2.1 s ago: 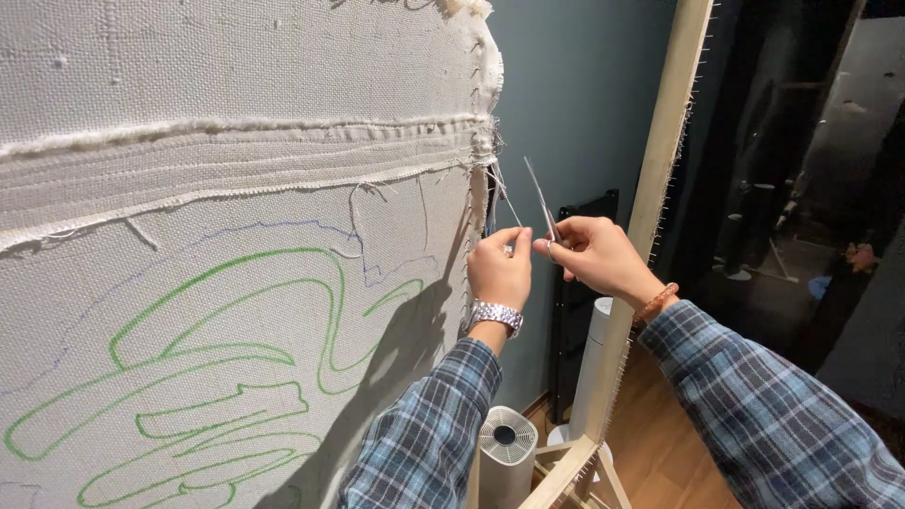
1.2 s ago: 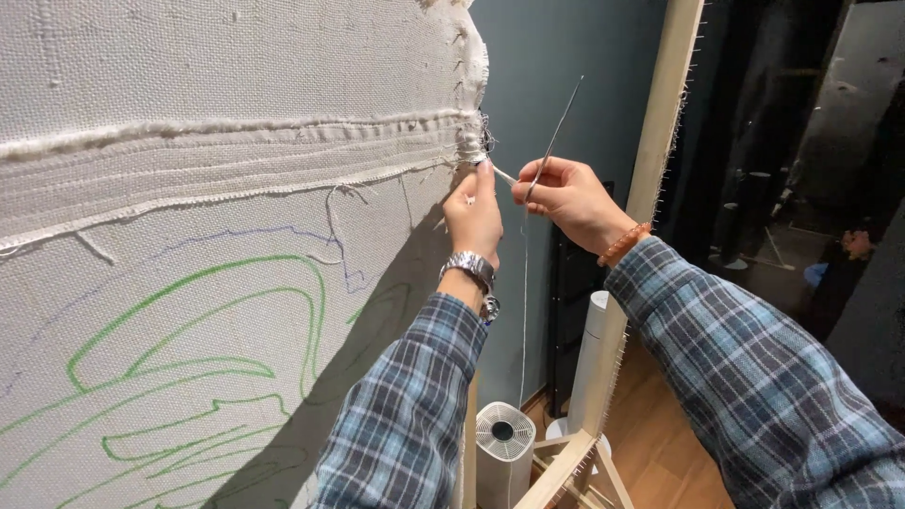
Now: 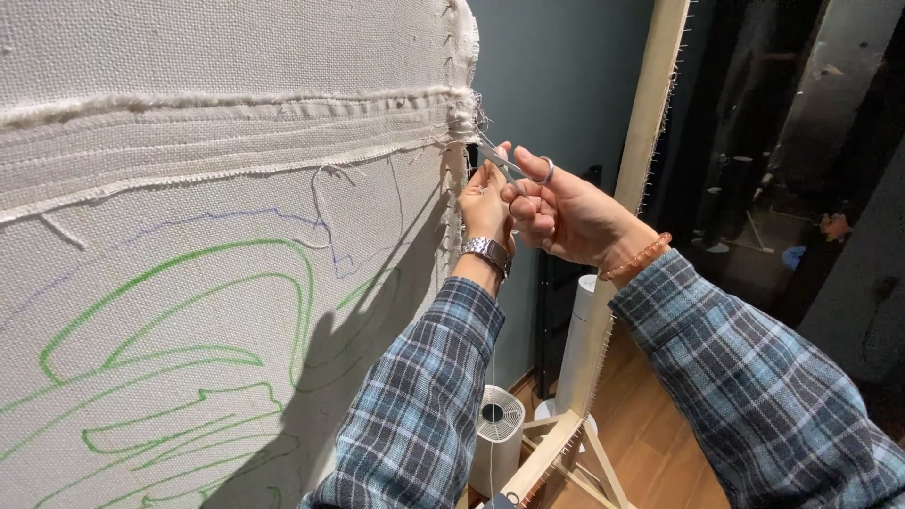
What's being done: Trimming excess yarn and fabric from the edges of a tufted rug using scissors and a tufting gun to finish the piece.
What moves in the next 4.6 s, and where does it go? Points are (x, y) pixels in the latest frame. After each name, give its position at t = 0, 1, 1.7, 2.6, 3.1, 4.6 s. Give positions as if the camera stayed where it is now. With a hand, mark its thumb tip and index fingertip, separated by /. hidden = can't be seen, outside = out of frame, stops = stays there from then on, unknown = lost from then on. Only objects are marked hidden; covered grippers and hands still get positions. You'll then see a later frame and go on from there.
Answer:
small silver scissors: (511, 165) (499, 160) (509, 152) (561, 76) (603, 94) (557, 114)
bunch of white thread scraps: (492, 161) (490, 171) (500, 167) (468, 182) (504, 176) (488, 198)
left hand: (504, 151)/(510, 142) (508, 152)/(514, 147) (518, 152)/(523, 145) (445, 160)/(454, 183) (481, 133)/(502, 170) (473, 170)/(497, 163)
right hand: (519, 146)/(501, 196) (500, 148)/(501, 188) (516, 141)/(510, 182) (511, 116)/(522, 103) (534, 150)/(542, 134) (493, 160)/(498, 165)

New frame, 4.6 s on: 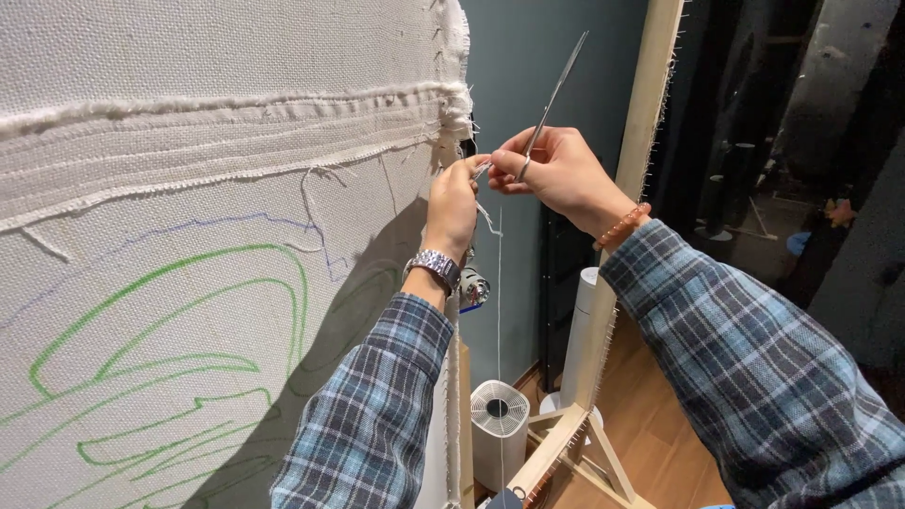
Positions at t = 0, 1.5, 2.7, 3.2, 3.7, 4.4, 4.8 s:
small silver scissors: (549, 107) (494, 136) (508, 140) (505, 146) (515, 211) (509, 199) (504, 242)
bunch of white thread scraps: (482, 195) (496, 159) (454, 134) (396, 98) (426, 156) (443, 273) (430, 269)
left hand: (466, 167)/(491, 159) (502, 138)/(505, 179) (435, 128)/(452, 159) (372, 96)/(408, 108) (401, 135)/(412, 177) (434, 235)/(459, 264) (417, 242)/(433, 275)
right hand: (484, 156)/(491, 161) (523, 186)/(542, 180) (517, 180)/(543, 174) (512, 187)/(543, 179) (474, 239)/(469, 241) (443, 238)/(452, 225) (442, 287)/(449, 267)

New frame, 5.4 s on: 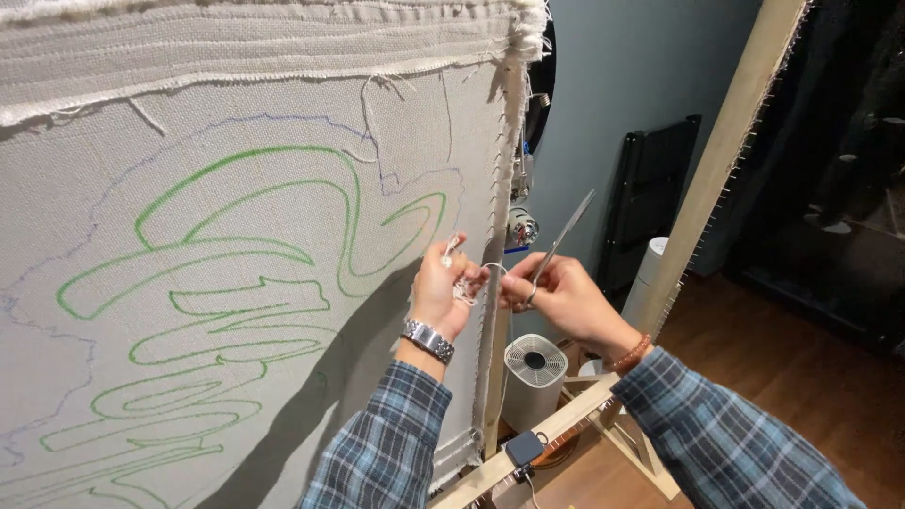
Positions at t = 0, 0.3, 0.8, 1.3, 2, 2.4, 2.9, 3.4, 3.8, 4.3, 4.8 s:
small silver scissors: (556, 245) (510, 273) (535, 337) (502, 338) (536, 345) (494, 355) (479, 362) (490, 363) (530, 239) (476, 148) (491, 104)
bunch of white thread scraps: (467, 283) (495, 332) (467, 351) (488, 395) (456, 352) (456, 364) (455, 374) (458, 360) (414, 276) hidden hidden
left hand: (451, 245)/(463, 237) (478, 309)/(504, 302) (436, 310)/(453, 341) (482, 347)/(500, 336) (425, 328)/(438, 352) (439, 335)/(461, 314) (440, 342)/(459, 320) (447, 319)/(455, 316) (367, 230)/(432, 252) (394, 103)/(349, 71) (367, 96)/(366, 94)
right hand: (496, 283)/(498, 283) (477, 296)/(485, 288) (498, 374)/(492, 362) (475, 363)/(480, 358) (494, 346)/(487, 331) (454, 370)/(446, 331) (445, 385)/(447, 343) (464, 385)/(457, 348) (499, 289)/(510, 278) (498, 207)/(495, 184) (511, 163)/(515, 123)

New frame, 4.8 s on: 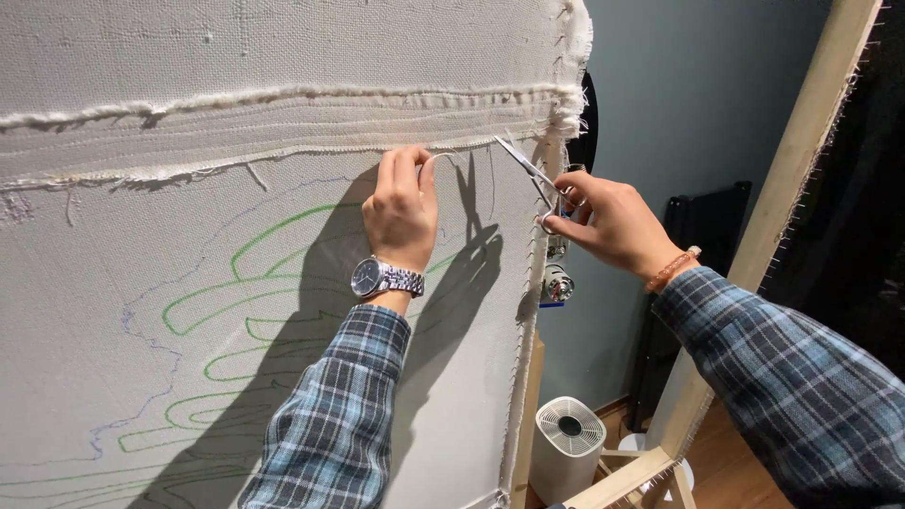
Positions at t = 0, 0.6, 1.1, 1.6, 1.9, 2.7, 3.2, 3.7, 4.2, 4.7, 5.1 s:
small silver scissors: (533, 171) (537, 183) (542, 185) (540, 187) (540, 188) (555, 186) (560, 188) (489, 203) (368, 249) (375, 236) (373, 267)
bunch of white thread scraps: hidden hidden hidden hidden hidden hidden (424, 236) (419, 297) (374, 341) (319, 394) (333, 355)
left hand: (428, 162)/(427, 160) (454, 168)/(456, 141) (474, 153)/(471, 146) (481, 183)/(479, 172) (475, 160)/(478, 137) (451, 196)/(469, 193) (445, 219)/(447, 209) (428, 295)/(429, 287) (427, 347)/(431, 344) (335, 350)/(339, 348) (308, 307)/(323, 320)
right hand: (550, 222)/(555, 188) (559, 229)/(564, 196) (562, 234)/(567, 201) (558, 235)/(565, 205) (557, 235)/(564, 203) (571, 241)/(582, 214) (557, 236)/(566, 211) (498, 253)/(500, 223) (357, 304)/(359, 282) (354, 295)/(349, 286) (345, 327)/(347, 310)

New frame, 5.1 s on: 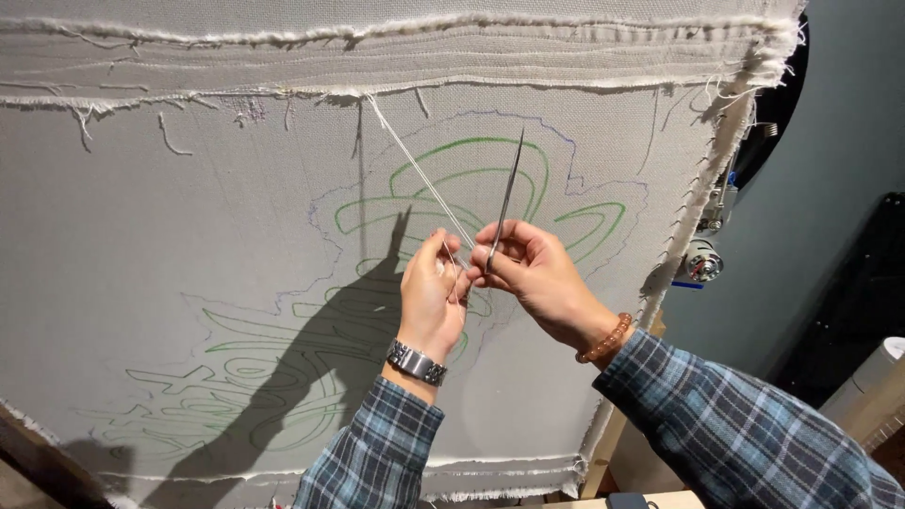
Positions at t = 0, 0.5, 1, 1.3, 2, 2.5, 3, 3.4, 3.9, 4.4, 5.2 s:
small silver scissors: (506, 201) (495, 199) (431, 155) (442, 130) (421, 115) (420, 113) (418, 115) (419, 113) (427, 113) (466, 169) (645, 200)
bunch of white thread scraps: (455, 276) (410, 228) (354, 194) hidden hidden hidden hidden hidden (365, 169) (416, 211) (571, 264)
left hand: (441, 229)/(452, 243) (372, 160)/(396, 191) (345, 108)/(350, 165) (381, 102)/(363, 133) (350, 114)/(354, 143) (347, 114)/(354, 142) (348, 116)/(352, 142) (348, 119)/(354, 148) (346, 132)/(345, 168) (407, 180)/(401, 206) (544, 218)/(556, 242)
right hand: (472, 250)/(475, 237) (447, 237)/(455, 226) (452, 205)/(454, 176) (475, 175)/(469, 147) (475, 137)/(457, 110) (467, 124)/(456, 112) (465, 126)/(453, 111) (466, 124)/(453, 112) (456, 158)/(464, 122) (429, 223)/(447, 206) (594, 244)/(607, 242)

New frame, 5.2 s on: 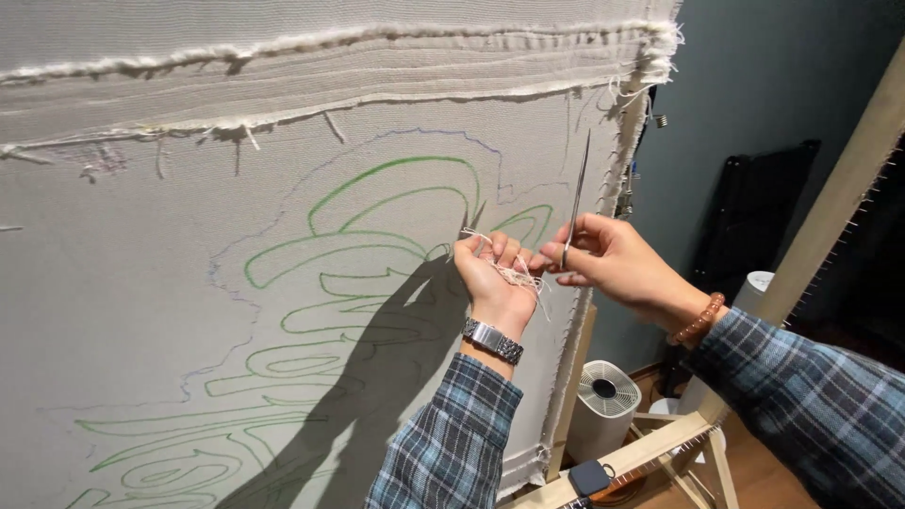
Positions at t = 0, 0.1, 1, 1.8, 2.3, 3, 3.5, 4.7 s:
small silver scissors: (577, 202) (596, 221) (600, 233) (688, 142) (710, 116) (708, 122) (701, 125) (699, 133)
bunch of white thread scraps: (513, 273) (530, 271) (553, 268) (577, 190) (595, 129) (596, 118) (590, 130) (585, 125)
left hand: (479, 231)/(495, 254) (489, 231)/(506, 255) (543, 254)/(556, 241) (604, 100)/(608, 124) (634, 102)/(623, 105) (638, 89)/(627, 106) (628, 111)/(622, 117) (626, 109)/(614, 115)
right hand: (537, 253)/(548, 247) (554, 269)/(567, 260) (579, 280)/(580, 265) (697, 193)/(680, 180) (718, 175)/(708, 155) (723, 178)/(708, 155) (718, 184)/(704, 159) (718, 159)/(698, 161)

